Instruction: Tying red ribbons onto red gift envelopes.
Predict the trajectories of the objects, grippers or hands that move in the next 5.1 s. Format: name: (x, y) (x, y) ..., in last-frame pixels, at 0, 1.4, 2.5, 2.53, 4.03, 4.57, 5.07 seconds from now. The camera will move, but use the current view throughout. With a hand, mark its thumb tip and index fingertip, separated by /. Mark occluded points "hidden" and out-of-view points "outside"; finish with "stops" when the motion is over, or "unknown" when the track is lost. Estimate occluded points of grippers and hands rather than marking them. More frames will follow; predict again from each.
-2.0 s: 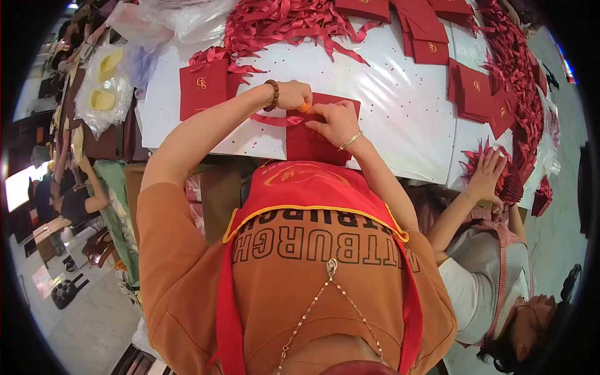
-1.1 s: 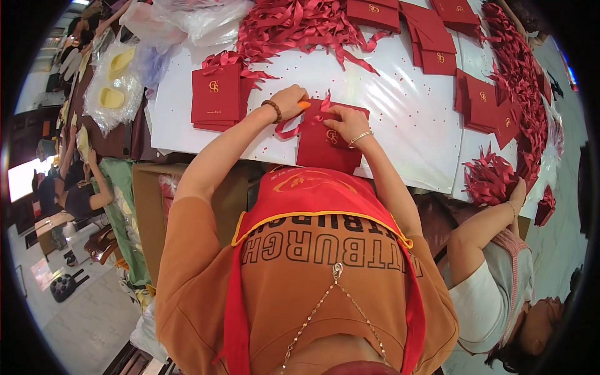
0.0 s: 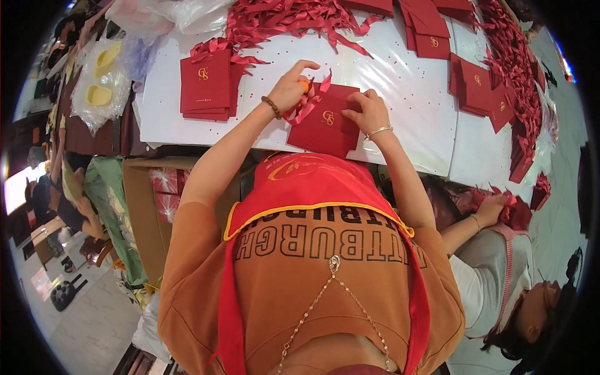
red gift envelope with gold logo: (324, 122) (313, 119) (311, 124) (311, 125) (302, 124) stops
red satin ribbon: (305, 105) (308, 77) (307, 82) (307, 83) (304, 123) (302, 127) (309, 129)
left hand: (303, 89)/(317, 70) (316, 96)/(317, 89) (322, 104)/(326, 100) (322, 104)/(327, 100) (318, 100)/(312, 101) (318, 104)/(309, 107) (323, 105)/(316, 105)
right hand: (345, 114)/(349, 101) (331, 106)/(335, 96) (332, 108)/(333, 100) (333, 107)/(334, 100) (325, 114)/(327, 103) (322, 117)/(328, 107) (324, 117)/(331, 110)

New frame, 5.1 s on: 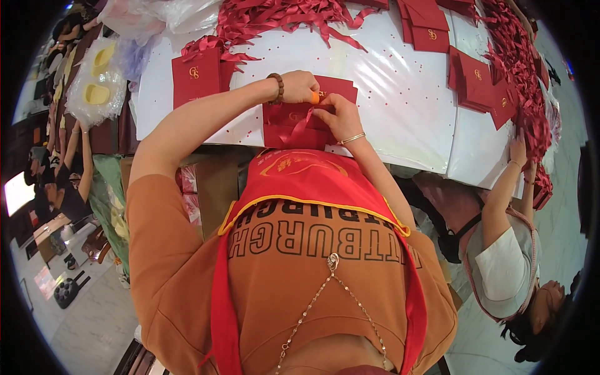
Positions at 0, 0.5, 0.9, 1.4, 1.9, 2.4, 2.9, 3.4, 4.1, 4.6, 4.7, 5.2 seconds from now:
red gift envelope with gold logo: (295, 125) (293, 123) (297, 112) (324, 112) (324, 117) (325, 120) (323, 120) (324, 122) (329, 125) (326, 126) (326, 125) (321, 127)
red satin ribbon: (301, 126) (285, 127) (316, 73) (299, 66) (314, 69) (311, 64) (312, 64) (313, 66) (315, 69) (311, 67) stops
left hand: (314, 100)/(308, 101) (316, 71)/(314, 77) (287, 27)/(293, 30) (301, 80)/(299, 73) (319, 24)/(315, 15) (275, 92)/(270, 88) (278, 93)/(273, 84) (270, 98)/(267, 93) (313, 98)/(312, 94) (314, 98)/(316, 95) (313, 96)/(314, 91) (307, 93)/(302, 93)
right hand: (315, 113)/(323, 105) (318, 111)/(320, 99) (331, 114)/(339, 96) (355, 87)/(357, 72) (327, 106)/(329, 100) (318, 97)/(315, 92) (318, 99)/(318, 86) (319, 98)/(319, 85) (324, 103)/(322, 89) (322, 103)/(319, 94) (322, 103)/(320, 94) (318, 107)/(320, 99)

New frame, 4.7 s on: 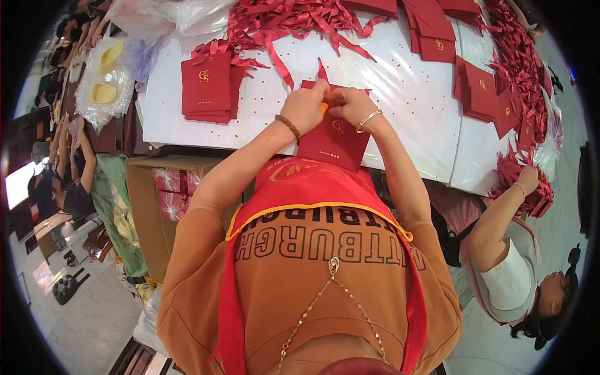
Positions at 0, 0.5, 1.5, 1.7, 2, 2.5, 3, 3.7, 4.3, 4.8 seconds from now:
red gift envelope with gold logo: (334, 133) (329, 135) (329, 133) (327, 132) (328, 132) (327, 130) (321, 127) stops
red satin ribbon: (322, 72) (319, 75) (318, 74) (313, 74) (314, 73) (303, 66) (309, 71) stops
red satin ribbon: (281, 68) (278, 62) (290, 78) (288, 81) (293, 74) (314, 94) (292, 92) stops
left hand: (322, 104)/(323, 99) (316, 101)/(311, 101) (285, 48)/(277, 47) (283, 57)/(268, 59) (273, 44)/(272, 34) (314, 92)/(327, 94) (332, 103)/(336, 99) (333, 108)/(333, 107) stops
right hand: (331, 111)/(328, 102) (327, 115)/(329, 107) (327, 111)/(329, 105) (325, 111)/(326, 105) (326, 111)/(327, 105) (337, 114)/(338, 100) (343, 114)/(347, 104) (342, 114)/(345, 105) stops

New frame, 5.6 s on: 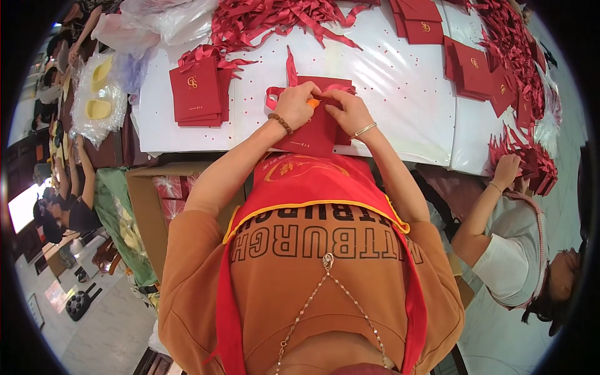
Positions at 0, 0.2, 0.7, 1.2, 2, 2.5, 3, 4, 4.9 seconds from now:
red gift envelope with gold logo: (307, 124) (305, 125) (304, 128) (299, 128) (296, 128) (285, 122) (277, 112) (190, 87) (190, 87)
red gift envelope with gold logo: hidden hidden hidden (323, 100) (323, 100) (323, 100) (323, 100) (323, 100) (308, 103)
red satin ribbon: (291, 67) (287, 69) (290, 70) (275, 68) hidden hidden hidden hidden hidden
red satin ribbon: (272, 96) (268, 98) (275, 96) (276, 115) (284, 118) (293, 65) (264, 61) (185, 58) (185, 58)
left hand: (313, 99)/(315, 92) (313, 102)/(315, 96) (319, 108)/(330, 99) (308, 98)/(307, 102) (316, 74)/(316, 72) (287, 35)/(289, 28) (263, 87)/(260, 72) (264, 37)/(263, 29) (284, 92)/(285, 88)
right hand: (327, 107)/(324, 95) (327, 109)/(329, 97) (327, 109)/(328, 97) (318, 111)/(317, 101) (317, 105)/(319, 94) (309, 116)/(311, 96) (293, 80)/(298, 70) (328, 95)/(327, 91) (308, 97)/(316, 75)

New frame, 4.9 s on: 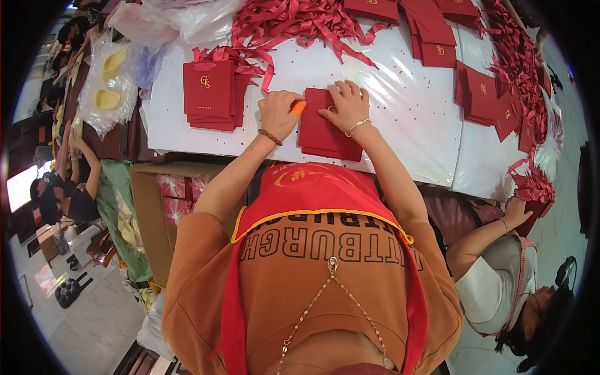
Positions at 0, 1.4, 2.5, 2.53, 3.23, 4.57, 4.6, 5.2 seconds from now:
red gift envelope with gold logo: (330, 121) (334, 137) (331, 138) (331, 138) (334, 133) (334, 135) stops
red satin ribbon: (268, 71) (276, 83) (288, 112) (288, 113) (301, 101) (326, 102) stops
left hand: (300, 103)/(301, 99) (316, 108)/(316, 105) (313, 107)/(305, 108) (312, 110)/(304, 110) (313, 59)/(312, 63) (323, 100)/(325, 98) (325, 101)/(331, 97) (339, 119)/(340, 113)
right hand: (322, 111)/(331, 90) (328, 115)/(329, 102) (321, 123)/(322, 113) (321, 124)/(322, 114) (328, 120)/(329, 109) (353, 127)/(358, 118) (353, 126)/(357, 117) (349, 120)/(354, 112)

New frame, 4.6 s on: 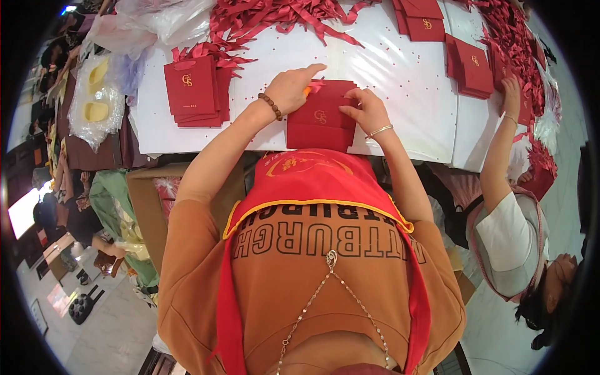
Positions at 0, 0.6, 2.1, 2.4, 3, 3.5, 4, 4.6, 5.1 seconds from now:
red gift envelope with gold logo: (320, 118) (317, 120) (310, 123) (307, 125) (307, 124) (308, 124) (308, 123) (307, 121) (298, 114)
red satin ribbon: (315, 86) (315, 83) (299, 118) (303, 123) (309, 119) (309, 118) (300, 115) (306, 74) (327, 65)
left hand: (312, 85)/(318, 80) (328, 103)/(329, 97) (327, 89)/(316, 90) (321, 103)/(315, 105) (320, 100)/(317, 102) (321, 96)/(318, 97) (324, 81)/(323, 87) (305, 45)/(301, 42) (317, 99)/(331, 89)
right hand: (343, 108)/(347, 99) (339, 102)/(344, 94) (333, 109)/(332, 98) (329, 113)/(327, 104) (329, 110)/(328, 103) (327, 111)/(331, 106) (322, 113)/(331, 107) (331, 120)/(332, 108) (336, 112)/(335, 101)

